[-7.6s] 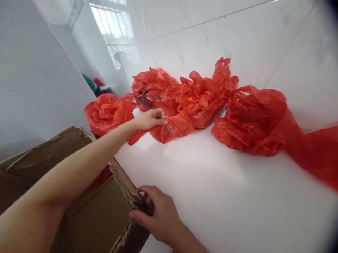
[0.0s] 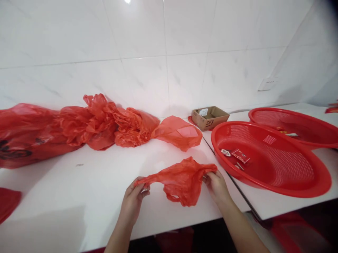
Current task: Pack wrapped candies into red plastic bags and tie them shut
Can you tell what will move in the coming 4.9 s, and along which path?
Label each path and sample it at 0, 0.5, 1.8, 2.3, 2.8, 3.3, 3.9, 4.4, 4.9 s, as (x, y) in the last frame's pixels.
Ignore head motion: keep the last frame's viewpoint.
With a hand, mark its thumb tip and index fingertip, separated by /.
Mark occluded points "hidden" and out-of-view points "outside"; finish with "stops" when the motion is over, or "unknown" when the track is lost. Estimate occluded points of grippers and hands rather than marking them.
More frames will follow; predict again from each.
red plastic bag: (182, 180) (168, 183) (157, 178) (166, 182) (163, 188) (166, 182) (180, 189) (194, 191) (180, 178)
handful of red and white wrapped candies: (236, 155) (236, 155) (236, 155) (236, 155) (236, 155) (236, 155) (236, 155) (236, 148) (236, 140)
left hand: (144, 180)/(146, 182) (165, 203)/(163, 211) (152, 213)/(157, 215) (166, 224)/(177, 228) (126, 210)/(118, 202) (132, 172)/(139, 169) (157, 201)/(167, 180) (169, 207)/(174, 184) (162, 194)/(165, 177)
right hand: (204, 169)/(208, 169) (175, 187)/(169, 183) (173, 183)/(166, 179) (167, 187)/(166, 189) (188, 180)/(183, 174) (196, 206)/(176, 192) (200, 182)/(183, 170) (226, 159)/(220, 152) (236, 140)/(231, 139)

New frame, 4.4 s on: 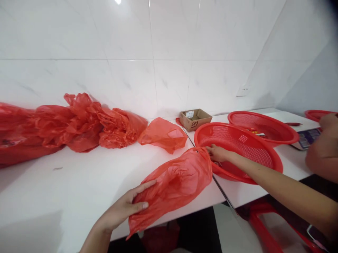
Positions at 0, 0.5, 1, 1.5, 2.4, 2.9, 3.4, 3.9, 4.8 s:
red plastic bag: (173, 186) (162, 176) (170, 178) (162, 175) (164, 175) (165, 176) (164, 176) (162, 179) (162, 179)
handful of red and white wrapped candies: (215, 147) (215, 140) (162, 154) (157, 176) stops
small red wrapped candy: (217, 163) (217, 163) (217, 163) (217, 163) (215, 150) hidden hidden hidden hidden
pink and yellow wrapped candy: hidden hidden hidden hidden hidden hidden hidden (178, 153) (170, 170)
left hand: (150, 202)/(156, 181) (144, 191)/(148, 175) (159, 186)/(156, 162) (151, 187)/(147, 164) (138, 194)/(130, 173) (143, 199)/(143, 182) (141, 209)/(132, 193) (139, 209)/(135, 196) (141, 212)/(138, 198)
right hand: (207, 157)/(203, 151) (215, 139)/(211, 139) (168, 154)/(167, 154) (167, 165)/(162, 157) (216, 152)/(215, 148) (187, 150)/(185, 142) unknown

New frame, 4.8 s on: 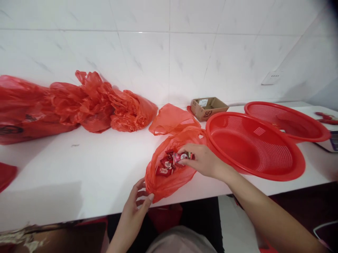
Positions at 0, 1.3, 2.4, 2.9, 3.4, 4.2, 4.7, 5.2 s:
red plastic bag: (172, 164) (174, 169) (186, 166) (167, 173) (170, 205) (154, 217) (161, 180) (158, 189)
handful of red and white wrapped candies: (167, 164) (167, 164) (184, 165) hidden hidden hidden hidden hidden
pink and yellow wrapped candy: (183, 157) (177, 175) (182, 175) hidden hidden hidden hidden hidden
left hand: (152, 192)/(148, 179) (153, 191)/(154, 195) (167, 195)/(161, 191) (106, 143)/(111, 129) (79, 152)/(85, 140) (161, 145)/(160, 167) (151, 169)/(162, 170) (151, 158)/(160, 153)
right hand: (180, 162)/(177, 155) (176, 147)/(176, 151) (214, 136)/(219, 120) (220, 119)/(212, 109) (237, 133)/(227, 125) (169, 156)/(168, 153) (161, 147)/(152, 146) (160, 152)/(160, 159)

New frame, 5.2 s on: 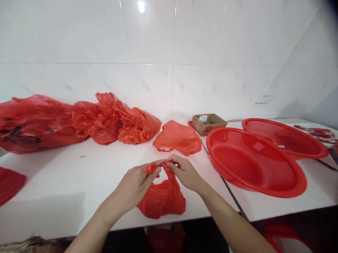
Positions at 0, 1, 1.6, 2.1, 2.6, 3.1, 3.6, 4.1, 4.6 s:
red plastic bag: (163, 197) (161, 188) (163, 183) (158, 180) (163, 178) (94, 160) (78, 157) stops
round red plastic basket: (285, 138) (285, 138) (285, 138) (285, 138) (285, 138) (285, 138) (285, 138) (288, 131) (290, 127)
left hand: (156, 168)/(164, 163) (138, 173)/(141, 180) (144, 171)/(143, 177) (127, 174)/(127, 183) (156, 176)/(158, 169) (85, 156)/(88, 154) (149, 156)/(149, 149) (198, 180)/(197, 170) (235, 176)/(216, 165)
right hand: (165, 163)/(164, 169) (167, 166)/(168, 171) (173, 163)/(175, 169) (182, 163)/(182, 168) (185, 160)/(187, 156) (184, 159)/(186, 157) (188, 167)/(187, 165) unknown

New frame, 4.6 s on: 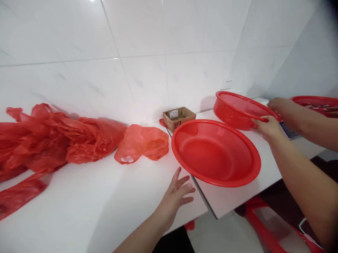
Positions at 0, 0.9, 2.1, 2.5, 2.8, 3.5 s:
red plastic bag: (142, 143) (126, 143) (120, 160) (70, 223) (73, 235) outside
round red plastic basket: (246, 111) (177, 178) (191, 164) stops
pair of red patterned wrapped candies: hidden (158, 177) (158, 177) (158, 177) (169, 166) (145, 156)
left hand: (191, 182)/(180, 168) (127, 176)/(124, 164) (113, 193)/(114, 196) (20, 247)/(35, 239) unknown
right hand: (250, 116)/(257, 116) (222, 207)/(220, 193) (226, 201)/(223, 181) (187, 180)/(182, 161) (192, 179)/(177, 163) (164, 156)/(158, 151)

